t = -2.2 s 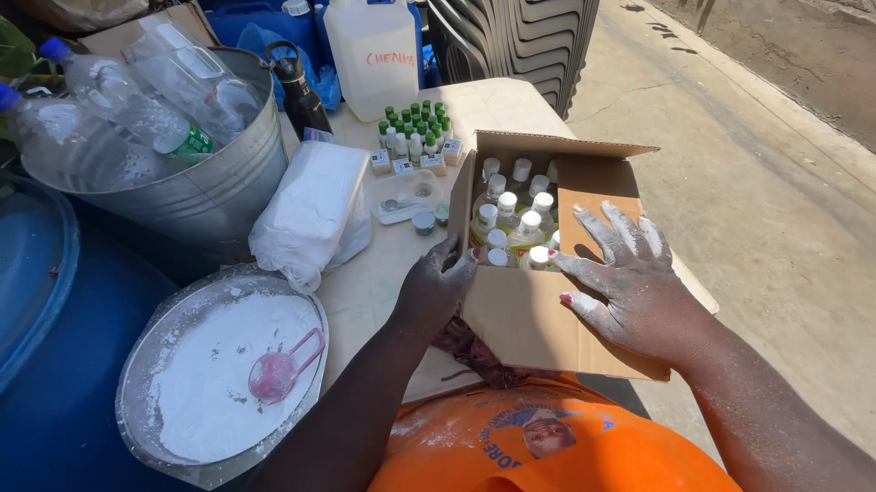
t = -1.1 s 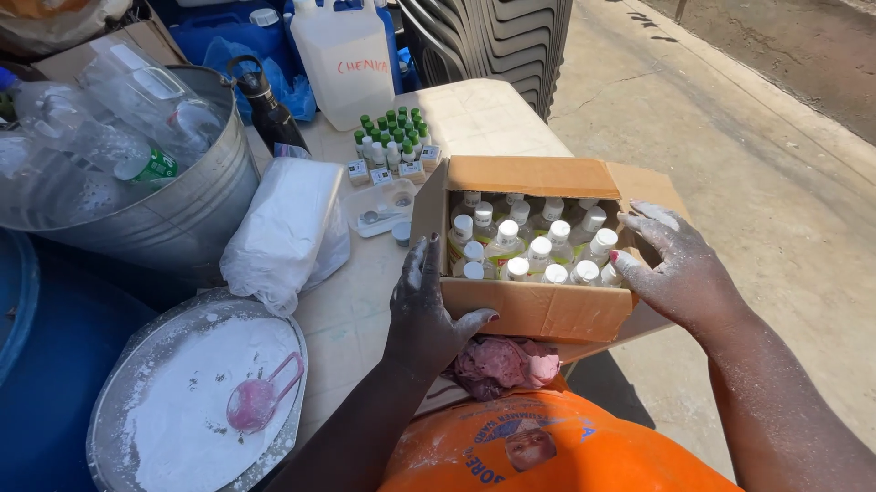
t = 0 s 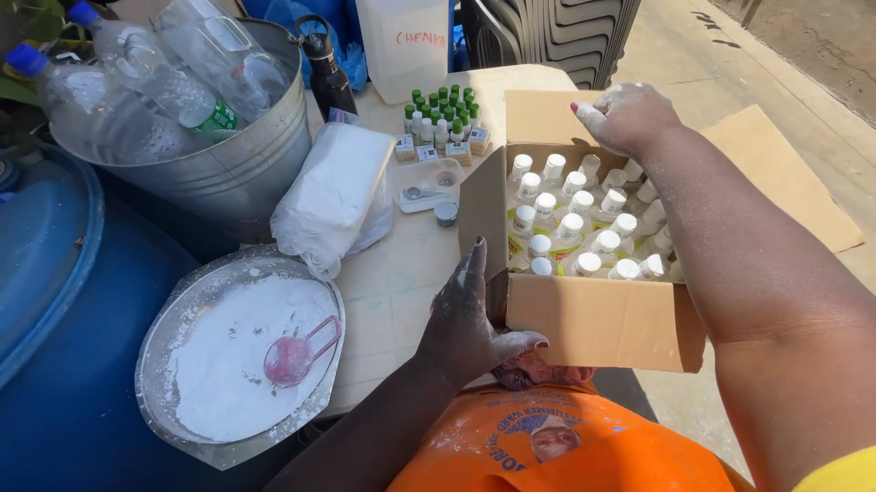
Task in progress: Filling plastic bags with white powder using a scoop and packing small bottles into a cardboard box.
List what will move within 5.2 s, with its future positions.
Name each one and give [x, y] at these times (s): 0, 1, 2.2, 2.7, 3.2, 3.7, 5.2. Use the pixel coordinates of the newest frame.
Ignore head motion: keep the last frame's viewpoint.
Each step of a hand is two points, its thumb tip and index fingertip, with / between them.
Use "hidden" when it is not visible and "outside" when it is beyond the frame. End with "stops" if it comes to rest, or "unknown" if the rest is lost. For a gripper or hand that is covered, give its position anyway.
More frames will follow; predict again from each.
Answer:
cardboard box: [595, 232] [613, 228] [613, 228] [613, 228] [613, 228] [616, 230] [648, 215]
pink cloth rag: [534, 372] [520, 222] [435, 241] [453, 263] [430, 283] [405, 337] [405, 337]
left hand: [538, 343]/[485, 243] [491, 215]/[490, 194] [475, 264]/[463, 237] [437, 252]/[448, 273] [437, 294]/[421, 294] [515, 315]/[519, 299] [571, 138]/[544, 122]
right hand: [575, 115]/[601, 128] [462, 169]/[428, 163] [389, 327]/[369, 292] [429, 386]/[399, 362] [477, 292]/[469, 244] [498, 280]/[504, 278] [505, 302]/[510, 296]

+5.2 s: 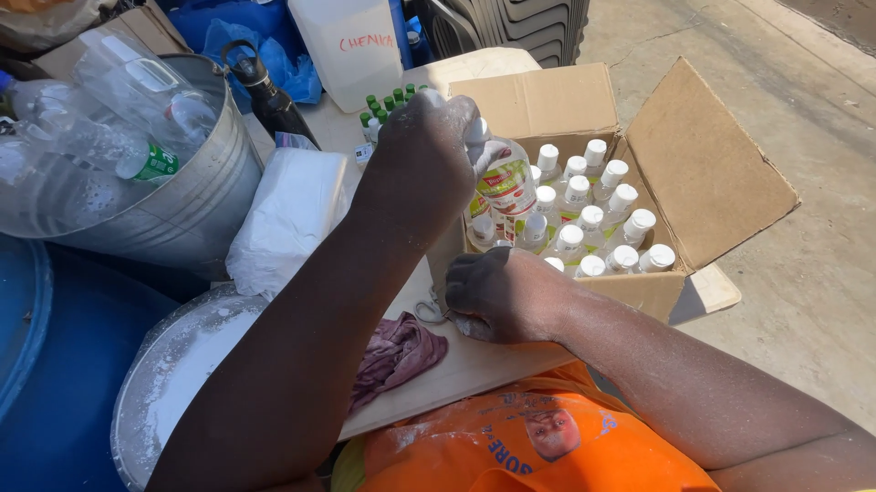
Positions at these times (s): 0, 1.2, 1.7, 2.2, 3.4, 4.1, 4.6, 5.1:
cardboard box: [575, 219] [545, 232] stops
clear white-capped bottle: [504, 178] [373, 281] [338, 315] [348, 296] [348, 229] [370, 228] stops
clear white-capped bottle: [482, 212] hidden [424, 360] [419, 341] [419, 341] [419, 341] [419, 341] [439, 351]
left hand: [496, 142]/[464, 130] [368, 256]/[362, 226] [414, 274]/[428, 256] [378, 327]/[368, 320] [336, 225]/[334, 194] [354, 211]/[355, 190] [355, 219]/[353, 185] [430, 347]/[446, 326]
right hand: [459, 317]/[465, 310] [446, 316]/[443, 311] [453, 306]/[440, 293] [456, 304]/[450, 295] [457, 308]/[459, 297] [459, 310]/[454, 297] stops

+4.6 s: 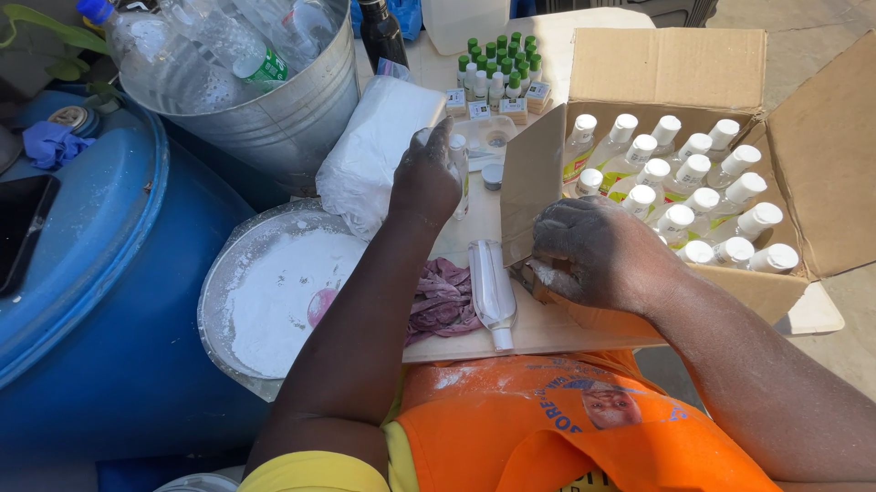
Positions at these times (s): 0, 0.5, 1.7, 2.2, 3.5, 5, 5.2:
cardboard box: [671, 198] [668, 199] [665, 197] [664, 208] [650, 205] [646, 195] [644, 207]
clear white-capped bottle: [491, 291] [507, 306] [431, 188] stops
clear white-capped bottle: hidden hidden hidden [582, 204] [570, 203] [468, 222] [468, 213]
left hand: [446, 160]/[450, 126] [493, 302]/[511, 286] [450, 201]/[414, 172] [567, 260]/[568, 232] [566, 268]/[566, 231] [539, 278]/[522, 231] [499, 233]/[417, 204]
right hand: [538, 269]/[536, 256] [536, 263]/[532, 255] [526, 262]/[531, 253] [617, 199]/[609, 178] [569, 207]/[579, 197] [453, 194]/[469, 180] [453, 192]/[465, 172]

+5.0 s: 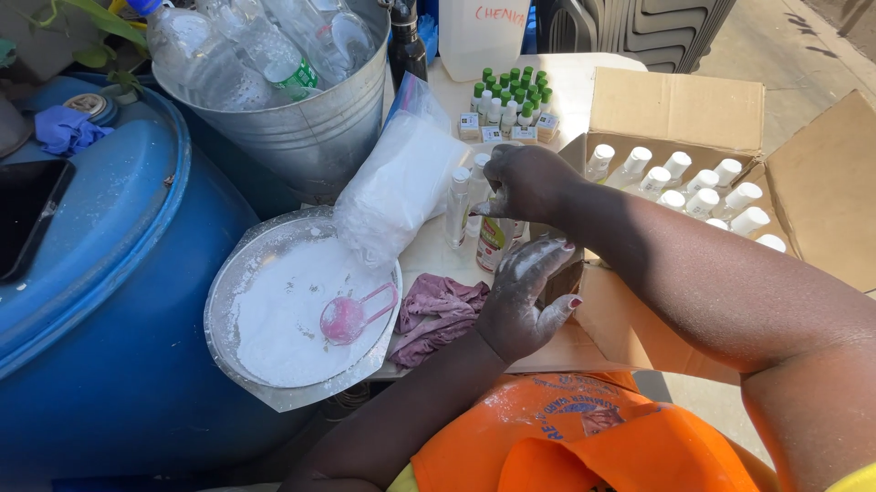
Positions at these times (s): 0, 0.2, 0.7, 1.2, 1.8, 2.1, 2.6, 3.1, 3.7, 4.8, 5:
clear white-capped bottle: [495, 235] [497, 226] [502, 191] stops
clear white-capped bottle: [474, 243] [473, 243] [478, 241] [485, 231] [491, 230] [488, 230] [491, 255] [492, 254] [493, 233] [518, 230] [518, 230]
clear white-capped bottle: hidden hidden [588, 187] [582, 183] [615, 130] [584, 68] [423, 245] stops
clear white-capped bottle: hidden hidden hidden [601, 200] [624, 164] [584, 142] hidden hidden [443, 206] stops
clear white-capped bottle: hidden hidden hidden hidden hidden hidden hidden hidden hidden [703, 262] [683, 245]
left hand: [574, 291]/[560, 244] [524, 248]/[447, 214] [508, 244]/[446, 210] [499, 239]/[456, 202] [497, 239]/[455, 211] [500, 242]/[451, 212] [506, 246]/[464, 223] [515, 262]/[476, 234] [506, 254]/[456, 218] [516, 290]/[516, 247] [507, 284]/[499, 238]
right hand: [483, 207]/[500, 194] [485, 204]/[497, 186] [599, 155]/[598, 141] [610, 170]/[592, 149] [637, 100]/[650, 94] [622, 50]/[648, 55] [406, 194]/[391, 164] [403, 204]/[392, 181] [525, 216]/[528, 175] [680, 278]/[669, 237] [669, 261]/[658, 226]

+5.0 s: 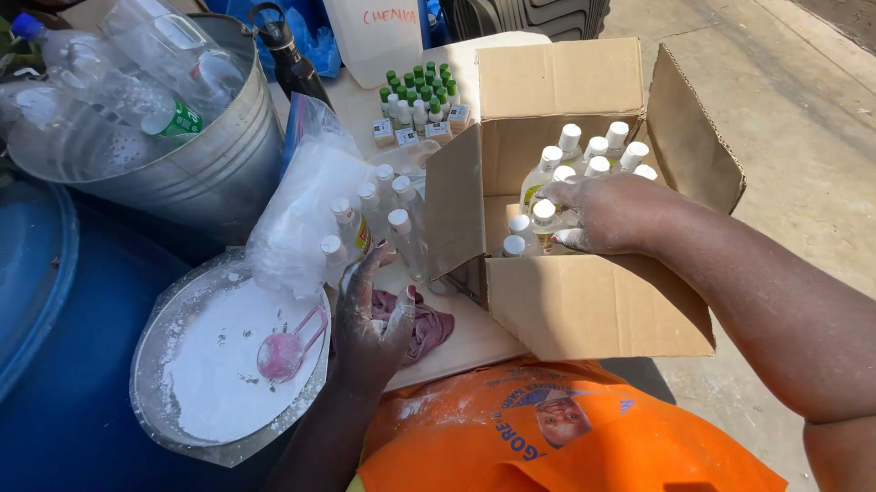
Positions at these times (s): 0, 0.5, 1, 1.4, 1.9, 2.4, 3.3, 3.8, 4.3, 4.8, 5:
clear white-capped bottle: [568, 219] [572, 190] [390, 278] [384, 250] [376, 252] stops
clear white-capped bottle: hidden hidden hidden [576, 234] [581, 219] [451, 310] [401, 288] [418, 296] [424, 294] [405, 292] [399, 291]
left hand: [408, 292]/[388, 250] [383, 298]/[374, 265] [414, 295]/[378, 265] [401, 267]/[373, 238] [389, 284]/[359, 249] [459, 312]/[444, 276] [415, 291]/[387, 263] [430, 299]/[400, 272] [436, 301]/[411, 268] [424, 293]/[393, 267] [416, 292]/[381, 267]
right hand: [560, 236]/[550, 203] [605, 161]/[575, 148] [478, 256]/[453, 223] [565, 240]/[556, 211] [587, 214]/[605, 211] [467, 315]/[450, 277] [552, 243]/[569, 236] stops

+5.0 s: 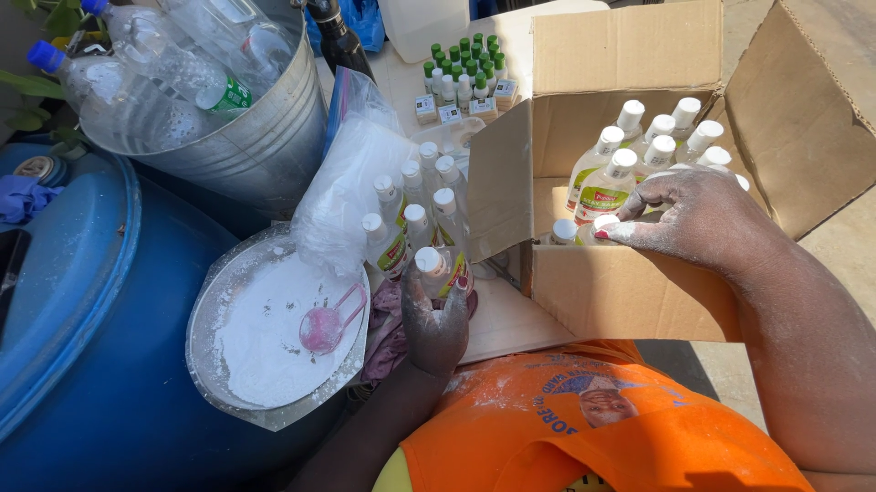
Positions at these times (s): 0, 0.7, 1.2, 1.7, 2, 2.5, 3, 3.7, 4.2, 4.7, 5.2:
pink cloth rag: [387, 325] [387, 325] [387, 325] [387, 325] [387, 325] [387, 325] [387, 325] [387, 325] [387, 325] [423, 333] [483, 349]
clear white-capped bottle: [441, 276] [492, 266] [505, 191] [499, 188] [499, 190] [490, 206] [435, 275] [428, 311] [450, 321] [464, 327] [444, 316]
left hand: [459, 277]/[424, 250] [509, 266]/[497, 238] [510, 207]/[495, 176] [510, 203]/[493, 170] [506, 205]/[490, 172] [498, 220]/[482, 188] [450, 283]/[422, 247] [440, 317]/[428, 280] [462, 319]/[452, 291] [464, 326]/[465, 299] [461, 327]/[440, 292]

